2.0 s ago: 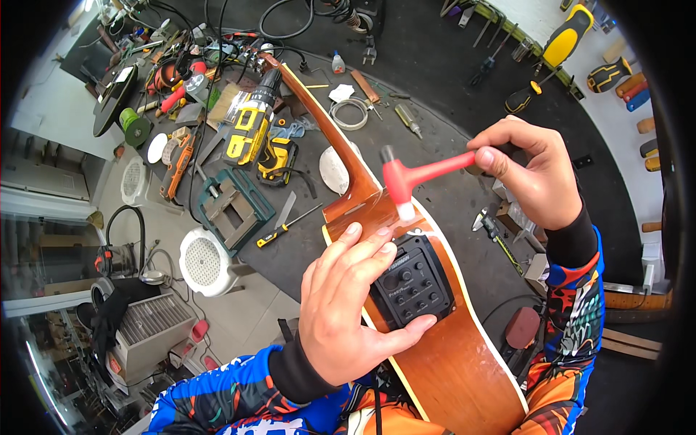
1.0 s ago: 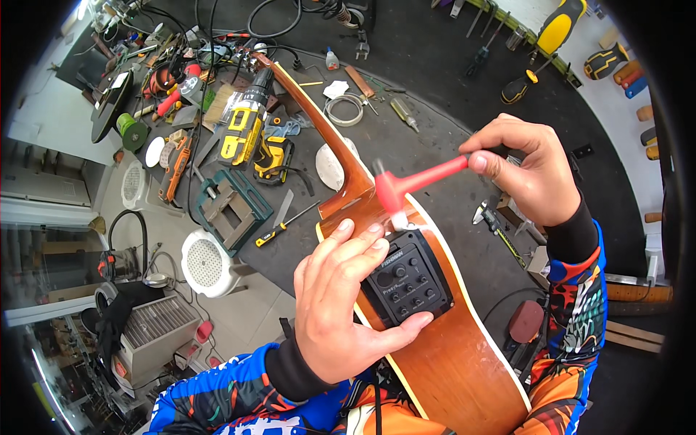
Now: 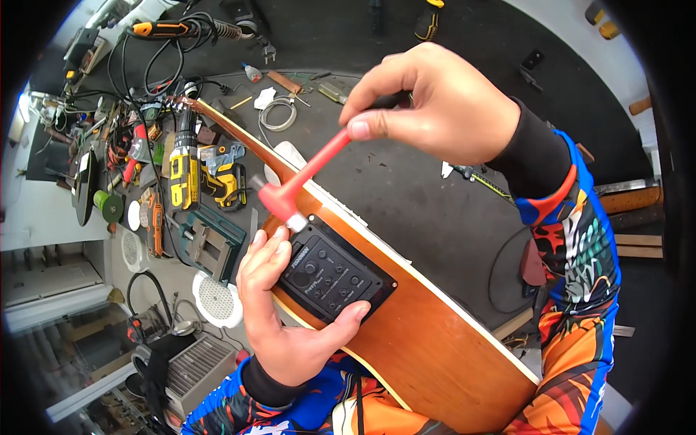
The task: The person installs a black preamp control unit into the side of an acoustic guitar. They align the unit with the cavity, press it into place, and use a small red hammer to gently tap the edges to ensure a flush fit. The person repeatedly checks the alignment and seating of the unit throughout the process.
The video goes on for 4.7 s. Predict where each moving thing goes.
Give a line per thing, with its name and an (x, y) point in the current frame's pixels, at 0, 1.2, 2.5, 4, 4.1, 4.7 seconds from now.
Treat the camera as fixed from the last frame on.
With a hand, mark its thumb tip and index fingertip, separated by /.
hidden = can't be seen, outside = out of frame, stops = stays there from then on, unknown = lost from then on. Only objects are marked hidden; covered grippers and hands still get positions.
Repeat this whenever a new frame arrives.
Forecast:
small red hammer: (324, 156) (307, 121) (412, 211) hidden hidden (404, 202)
acoustic guitar: (389, 313) (384, 315) (388, 311) (383, 320) (381, 317) (376, 336)
black preamp control unit: (329, 276) (326, 274) (330, 271) (340, 271) (342, 269) (356, 289)
left hand: (353, 305)/(287, 247) (352, 301)/(286, 246) (352, 296)/(288, 240) (346, 323)/(299, 251) (346, 325)/(300, 258) (345, 351)/(330, 306)
right hand: (349, 124)/(350, 112) (346, 110)/(346, 102) (414, 209)/(408, 189) (392, 283)/(328, 238) (396, 285)/(332, 239) (405, 311)/(351, 264)

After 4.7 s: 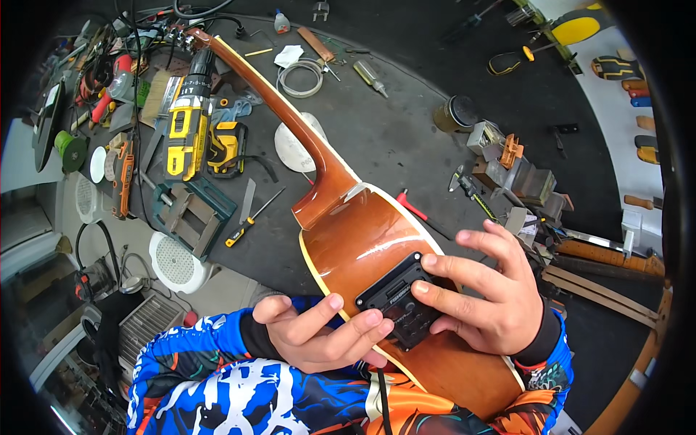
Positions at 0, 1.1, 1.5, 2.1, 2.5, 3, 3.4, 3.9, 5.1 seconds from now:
small red hammer: (420, 214) (420, 214) (420, 214) (442, 186) (408, 213) (409, 221) (408, 201) (424, 192) (438, 213)
acoustic guitar: (424, 350) (432, 343) (425, 333) (443, 338) (443, 340) (446, 340) (448, 336) stops
black preamp control unit: (405, 307) (389, 307) (381, 294) (420, 298) stops
left hand: (382, 358)/(381, 322) (387, 345)/(374, 317) (370, 334)/(368, 309) (414, 341)/(393, 326) (414, 336)/(390, 327) stops
right hand: (441, 327)/(417, 291) (424, 325)/(405, 292) (445, 223)/(450, 205) (457, 197)/(463, 186) (466, 192)/(473, 181) (482, 195)/(486, 177) (486, 179)/(488, 162) (501, 179)/(496, 162) (500, 196)/(495, 177)

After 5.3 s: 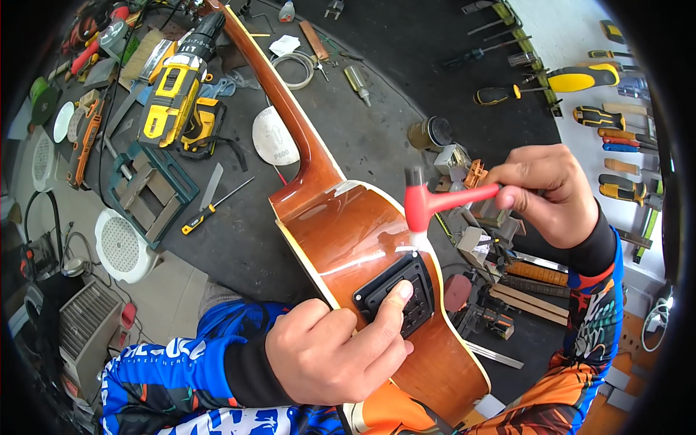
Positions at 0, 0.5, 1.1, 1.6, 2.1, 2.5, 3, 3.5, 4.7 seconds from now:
small red hammer: (463, 197) (488, 158) (444, 219) (457, 187) (399, 172) (449, 148) (453, 220) (459, 194) (459, 212)
right hand: (492, 201)/(488, 189) (510, 176)/(503, 162) (479, 224)/(474, 206) (490, 198)/(486, 182) (390, 264)/(402, 224) (437, 232)/(438, 197) (481, 222)/(477, 208) (486, 202)/(480, 191) (486, 213)/(481, 198)

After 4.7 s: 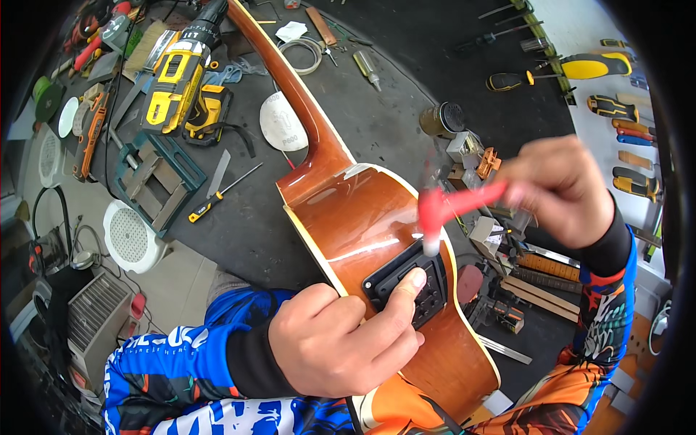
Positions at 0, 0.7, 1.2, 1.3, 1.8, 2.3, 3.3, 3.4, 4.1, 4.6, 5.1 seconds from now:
small red hammer: (474, 199) (485, 152) (473, 190) (469, 205) (464, 200) (441, 192) (405, 208) stops
acoustic guitar: (440, 326) (440, 325) (441, 324) (441, 326) (439, 326) (422, 330) (395, 324) (405, 325) (414, 325) stops
black preamp control unit: (410, 288) (408, 287) (409, 287) (408, 288) (405, 288) (386, 287) (365, 279) (375, 281) (384, 278) (392, 284) (392, 283)
left hand: (400, 330)/(381, 322) (399, 329)/(381, 323) (399, 328)/(381, 323) (399, 330)/(381, 325) (395, 333)/(381, 319) (372, 328)/(383, 303) (349, 319)/(372, 292) (359, 320)/(382, 292) (365, 316)/(380, 289) (387, 324)/(378, 299) (386, 319)/(353, 323)
right hand: (502, 200)/(498, 184) (508, 162)/(501, 151) (501, 183)/(494, 168) (494, 211)/(486, 194) (491, 203)/(483, 187) (445, 207)/(444, 198) (447, 251)/(439, 208) (450, 283)/(432, 234) (416, 285)/(402, 221) (417, 284)/(397, 227) (422, 286)/(400, 230)

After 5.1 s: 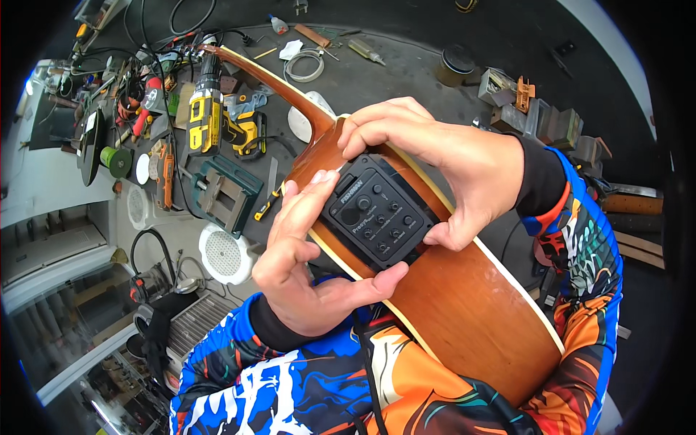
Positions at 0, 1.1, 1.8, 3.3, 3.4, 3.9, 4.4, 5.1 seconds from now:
acoustic guitar: (424, 263) (427, 262) (434, 262) (416, 247) (414, 246) (402, 259) (396, 259) (385, 274)
black preamp control unit: (375, 214) (375, 210) (380, 209) (344, 234) (344, 233) (302, 249) (302, 265) (301, 270)
left hand: (399, 265)/(313, 246) (391, 259)/(311, 232) (393, 254)/(316, 212) (378, 280)/(323, 159) (382, 280)/(321, 160) (347, 279)/(256, 171) (344, 304)/(253, 187) (347, 317)/(239, 213)
right hand: (436, 224)/(352, 156) (428, 226)/(354, 147) (446, 211)/(367, 143) (409, 266)/(380, 161) (408, 266)/(379, 162) (394, 277)/(367, 178) (391, 287)/(363, 179) (378, 296)/(348, 192)

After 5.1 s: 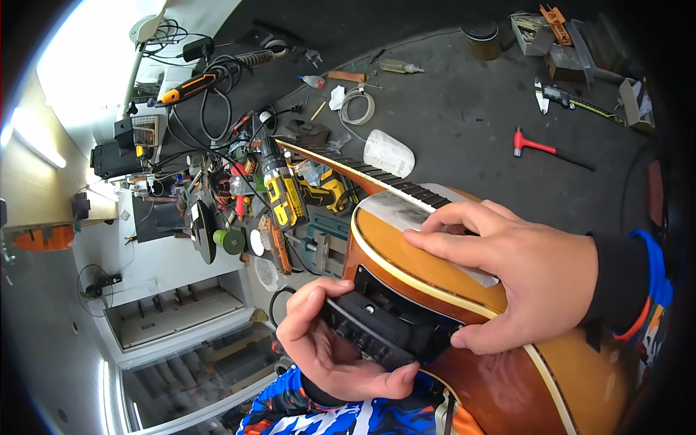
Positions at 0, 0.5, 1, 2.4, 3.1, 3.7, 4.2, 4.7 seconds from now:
acoustic guitar: (470, 315) (470, 317) (482, 308) (473, 318) (473, 320) (474, 317) (469, 325) (462, 331)
black preamp control unit: (372, 330) (368, 331) (379, 333) (377, 330) (376, 325) (393, 325) (393, 332) (389, 336)
left hand: (430, 366)/(303, 289) (425, 376)/(296, 304) (432, 361)/(329, 287) (436, 358)/(326, 286) (430, 346)/(332, 276) (439, 354)/(351, 276) (445, 359)/(347, 286) (443, 366)/(344, 297)
right hand: (468, 339)/(414, 237) (467, 337)/(416, 238) (476, 329)/(419, 232) (465, 332)/(409, 236) (466, 333)/(413, 235) (464, 328)/(412, 232) (460, 337)/(416, 244) (453, 341)/(411, 253)

